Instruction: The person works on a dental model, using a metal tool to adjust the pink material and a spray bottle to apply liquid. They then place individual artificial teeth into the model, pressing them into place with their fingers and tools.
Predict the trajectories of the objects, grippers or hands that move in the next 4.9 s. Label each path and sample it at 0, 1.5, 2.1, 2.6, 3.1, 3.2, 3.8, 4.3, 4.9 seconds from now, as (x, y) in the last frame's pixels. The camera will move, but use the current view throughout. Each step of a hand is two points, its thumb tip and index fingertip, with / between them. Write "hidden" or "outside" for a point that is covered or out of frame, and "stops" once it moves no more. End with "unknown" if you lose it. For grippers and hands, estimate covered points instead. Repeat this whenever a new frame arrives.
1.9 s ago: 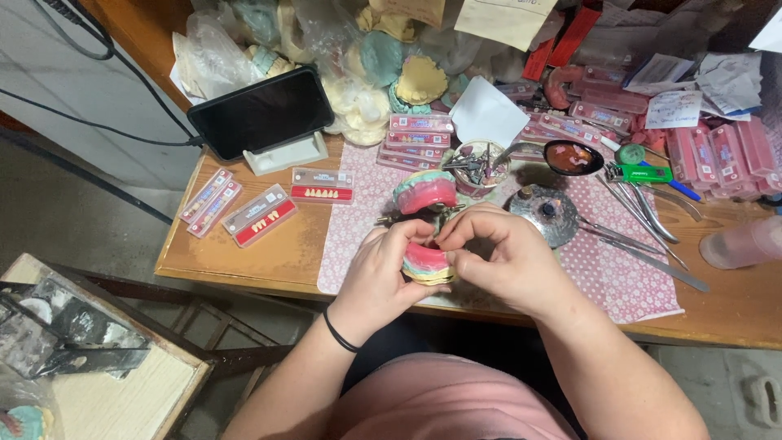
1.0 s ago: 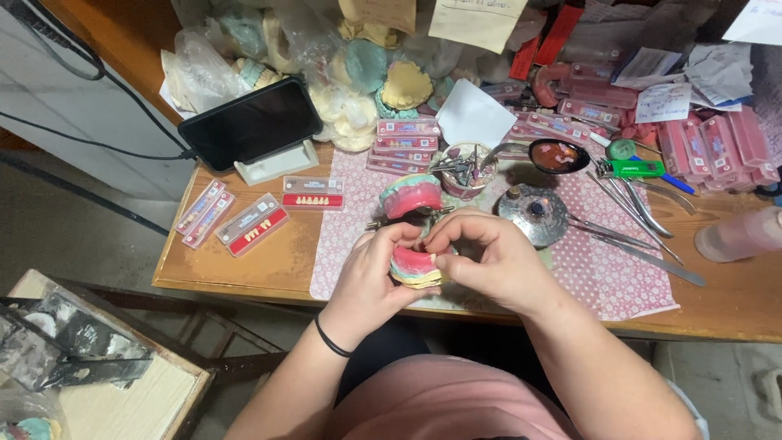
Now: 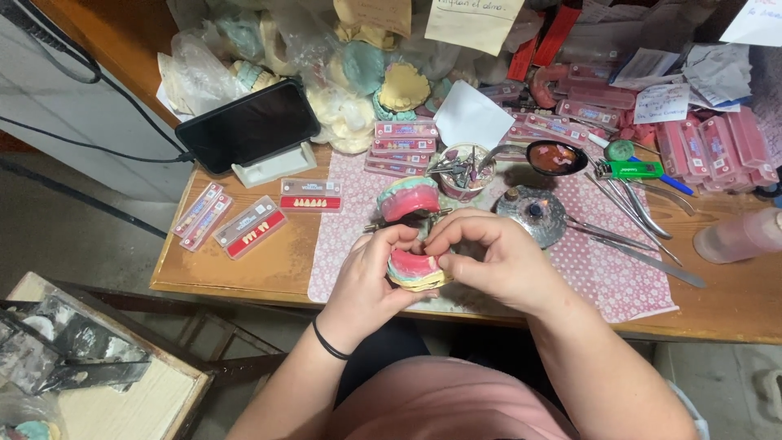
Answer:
hinged dental model with pink wax rims: (411, 233) (415, 233) (412, 235) (416, 240) (417, 256) (417, 257) (415, 259) (415, 256) (425, 247)
small artificial tooth: (431, 262) (432, 263) (432, 261) (431, 263) (428, 272) (429, 272) (427, 274) (430, 271) (445, 273)
left hand: (436, 295)/(412, 234) (437, 298)/(413, 237) (448, 317)/(415, 245) (393, 193)/(418, 173) (396, 241)/(422, 206) (396, 242)/(422, 207) (394, 244)/(420, 210) (396, 240)/(420, 207) (391, 207)/(409, 185)
right hand: (438, 264)/(430, 255) (462, 260)/(450, 251) (464, 282)/(439, 266) (433, 295)/(473, 213) (434, 306)/(487, 213) (435, 305)/(487, 214) (433, 310)/(481, 224) (440, 297)/(453, 273) (489, 268)/(495, 259)

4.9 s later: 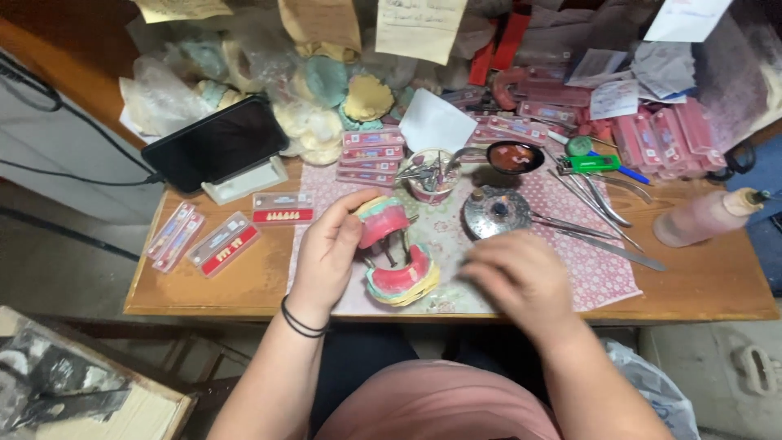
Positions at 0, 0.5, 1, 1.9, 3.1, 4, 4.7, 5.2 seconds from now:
hinged dental model with pink wax rims: (393, 251) (388, 253) (392, 271) (392, 285) (397, 274) (390, 258) stops
slim metal wax carving tool: (577, 227) (572, 227) (549, 259) (504, 255) (502, 262) (554, 231) (560, 236) (559, 237)
white paper note: (436, 123) (436, 123) (436, 123) (436, 123) (436, 123) (436, 123) (443, 123) (423, 111)
small artificial tooth: (414, 274) (411, 277) (412, 302) (406, 320) hidden (415, 285) stops
left hand: (356, 213)/(375, 191) (404, 249)/(385, 178) (405, 259)/(399, 216) (412, 268)/(410, 235) (415, 260)/(407, 221) (402, 249)/(388, 200) (424, 118)/(422, 91) (388, 119)/(395, 117)
right hand: (458, 266)/(464, 257) (595, 237)/(582, 239) (525, 255)/(544, 244) (529, 248)/(498, 256) (527, 256)/(498, 265) (563, 226)/(544, 219) (574, 233)/(556, 234) (575, 234)/(551, 234)

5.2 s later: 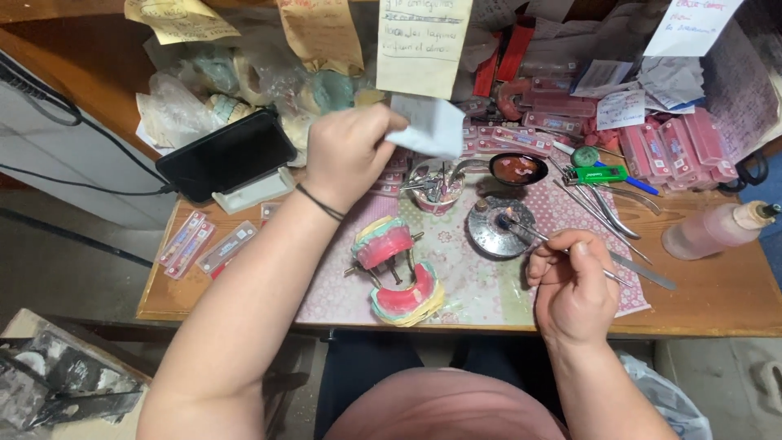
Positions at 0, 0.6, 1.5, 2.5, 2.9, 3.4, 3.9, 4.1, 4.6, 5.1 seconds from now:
slim metal wax carving tool: (562, 249) (564, 253) (558, 259) (560, 249) (476, 284) (448, 292) (445, 291) (442, 294) (442, 300) (460, 284)
white paper note: (426, 125) (409, 123) (434, 74) (442, 124) stops
left hand: (392, 132)/(399, 130) (370, 137)/(372, 140) (408, 102)/(398, 108) (385, 276)/(362, 192) (410, 255)/(399, 205) (402, 248)/(399, 203) (398, 247)/(399, 204) (395, 249)/(400, 204) (397, 252)/(402, 208) (402, 252)/(401, 209)
right hand: (579, 246)/(555, 246) (578, 247)/(554, 247) (569, 255)/(551, 260) (576, 245)/(547, 233) (438, 276)/(463, 273) (404, 269)/(429, 281) (400, 263)/(423, 280) (398, 267)/(416, 280) (400, 271)/(417, 282) (406, 258)/(426, 264)

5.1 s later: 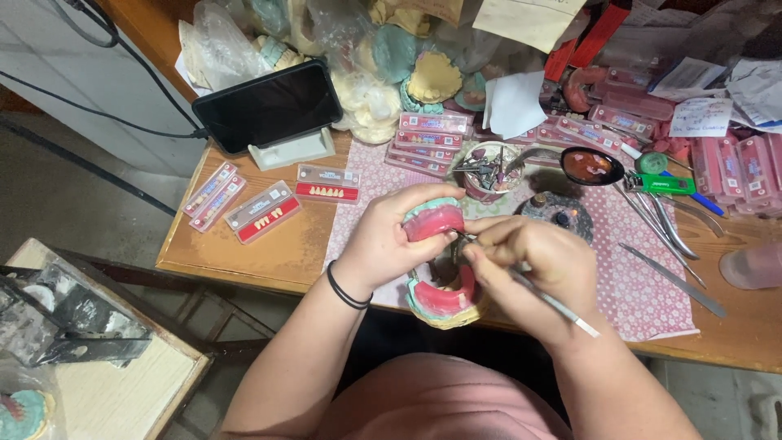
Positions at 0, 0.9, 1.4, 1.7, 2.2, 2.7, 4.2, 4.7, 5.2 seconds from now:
slim metal wax carving tool: (528, 285) (495, 294) (488, 293) (487, 293) (493, 304) (490, 306) (500, 294) (482, 300) (480, 304)
right hand: (469, 247)/(491, 257) (458, 257)/(477, 281) (454, 253)/(473, 281) (455, 250)/(475, 279) (457, 262)/(474, 281) (457, 261)/(466, 284) (459, 254)/(479, 279) (454, 256)/(472, 286) (464, 271)/(479, 290)

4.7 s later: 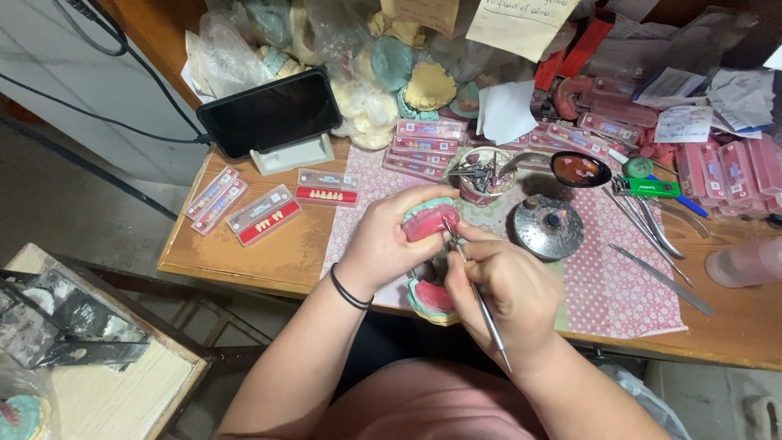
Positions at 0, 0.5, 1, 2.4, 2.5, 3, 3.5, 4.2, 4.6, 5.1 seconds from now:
slim metal wax carving tool: (478, 295) (476, 298) (486, 300) (516, 261) (536, 286) (654, 189) (656, 187) (651, 247) (613, 256) (619, 261)
small artificial tooth: hidden hidden hidden (453, 295) (456, 296) (452, 297) (450, 297) (457, 294) (459, 284) (461, 280)
left hand: (448, 236)/(455, 194) (439, 238)/(456, 196) (447, 237)/(456, 196) (447, 241)/(455, 195) (449, 245)/(458, 199) (449, 244)/(453, 200) (448, 244)/(453, 199) (437, 240)/(446, 189) (440, 240)/(445, 190) (433, 229)/(450, 192)
right hand: (451, 253)/(468, 281) (460, 266)/(474, 285) (456, 260)/(480, 287) (473, 230)/(508, 261) (488, 236)/(522, 272) (618, 155)/(653, 170) (613, 157)/(660, 169) (650, 263)/(659, 250) (623, 265)/(611, 255) (469, 321)/(494, 240)

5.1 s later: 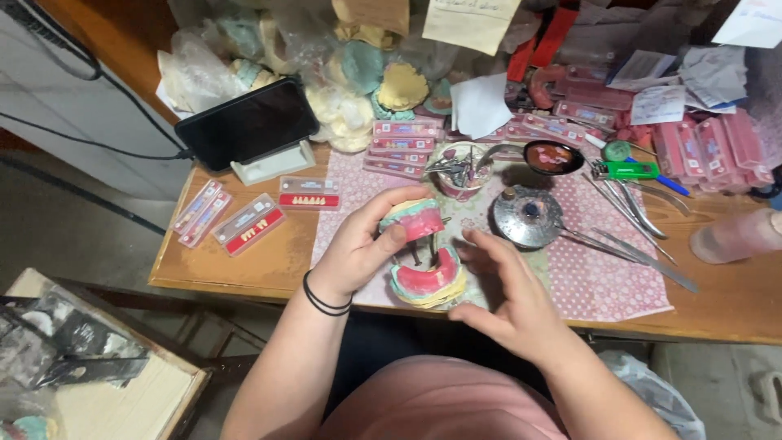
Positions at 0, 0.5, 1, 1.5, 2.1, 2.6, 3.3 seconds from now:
hinged dental model with pink wax rims: (420, 252) (426, 267) (427, 273) (427, 274) (427, 263) (422, 242) (420, 242)
left hand: (406, 228)/(425, 191) (417, 263)/(443, 223) (421, 269)/(445, 229) (415, 265)/(442, 234) (418, 249)/(439, 221) (384, 208)/(406, 182) (299, 203)/(300, 210)
right hand: (454, 316)/(473, 234) (444, 317)/(468, 241) (437, 320)/(464, 248) (442, 320)/(460, 249) (446, 307)/(461, 268) (450, 293)/(460, 261) (484, 278)/(488, 255)

